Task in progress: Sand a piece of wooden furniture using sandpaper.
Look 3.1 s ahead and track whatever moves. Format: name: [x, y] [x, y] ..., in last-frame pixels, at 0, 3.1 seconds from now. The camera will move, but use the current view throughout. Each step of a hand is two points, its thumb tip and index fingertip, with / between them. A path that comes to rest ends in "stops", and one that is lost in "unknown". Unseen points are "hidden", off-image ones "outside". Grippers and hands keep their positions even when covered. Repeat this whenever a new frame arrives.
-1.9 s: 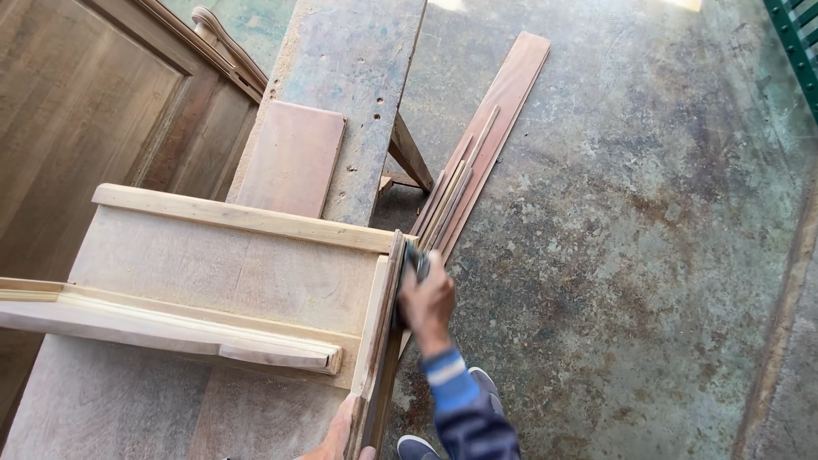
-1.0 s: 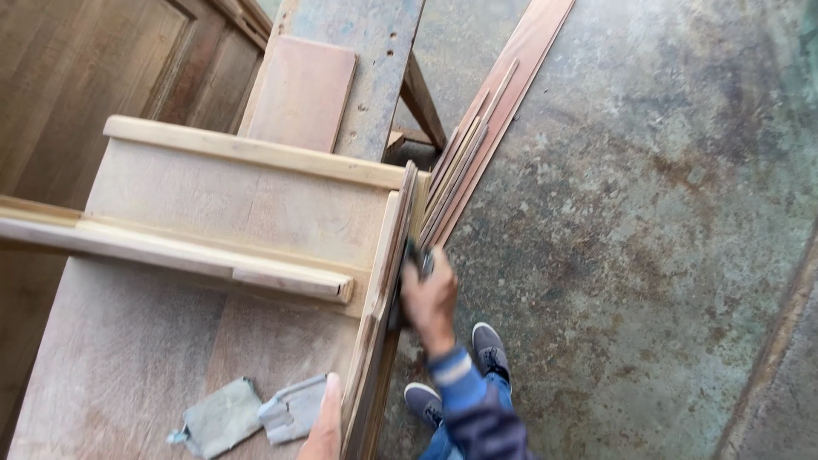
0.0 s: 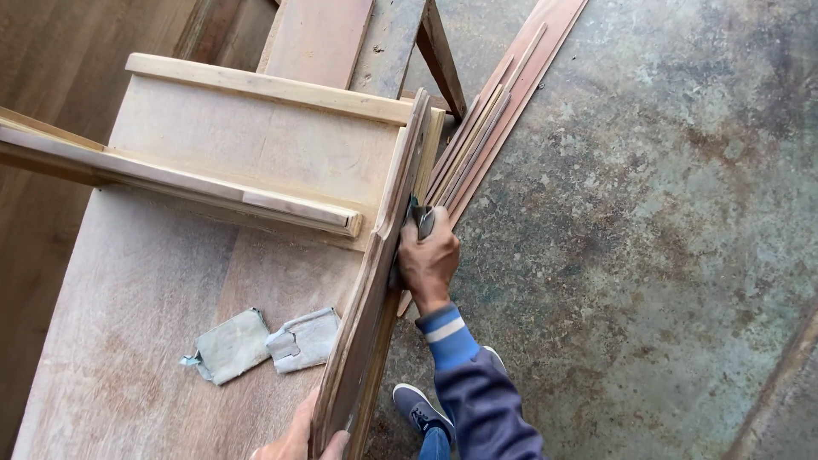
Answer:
grey-teal sandpaper sheet: [421, 221] [444, 177]
left hand: [341, 430]/[318, 376] [359, 423]/[346, 365]
right hand: [414, 230]/[418, 233] [432, 194]/[440, 189]

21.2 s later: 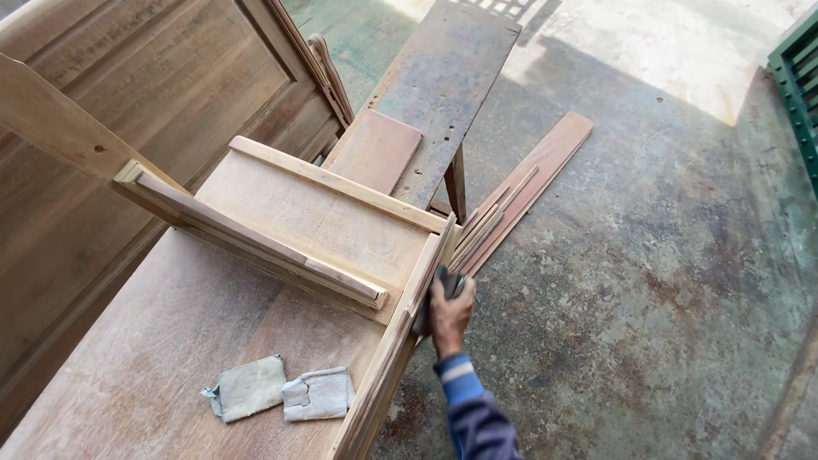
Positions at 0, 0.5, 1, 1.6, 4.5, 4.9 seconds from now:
grey-teal sandpaper sheet: [446, 284] [452, 253] [486, 229] outside outside outside
right hand: [439, 281]/[452, 283] [441, 249]/[458, 253] [474, 226]/[491, 227] [329, 446]/[305, 437] [422, 437]/[361, 443] [445, 427]/[412, 423]

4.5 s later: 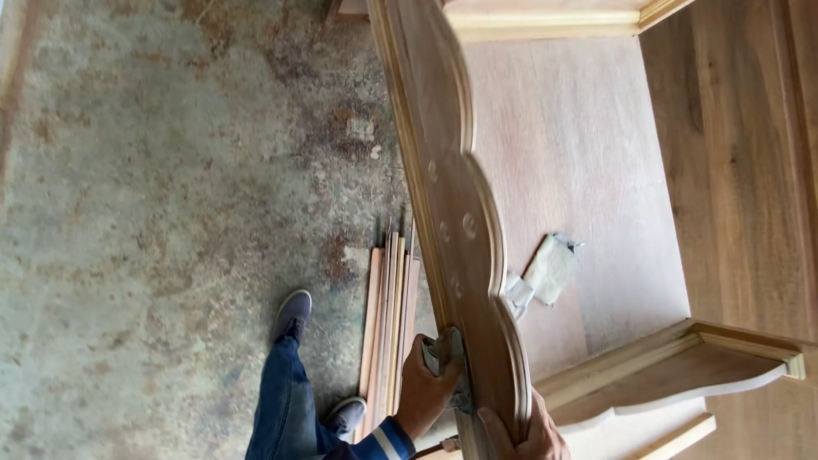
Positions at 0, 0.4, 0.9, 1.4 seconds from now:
grey-teal sandpaper sheet: [447, 358] [428, 381] [408, 350] [415, 398]
left hand: [460, 355]/[446, 349] [436, 381]/[434, 376] [417, 358]/[416, 349] [423, 401]/[418, 393]
right hand: [483, 412]/[519, 376] [459, 422]/[483, 405] [445, 447]/[468, 430] outside/[479, 456]

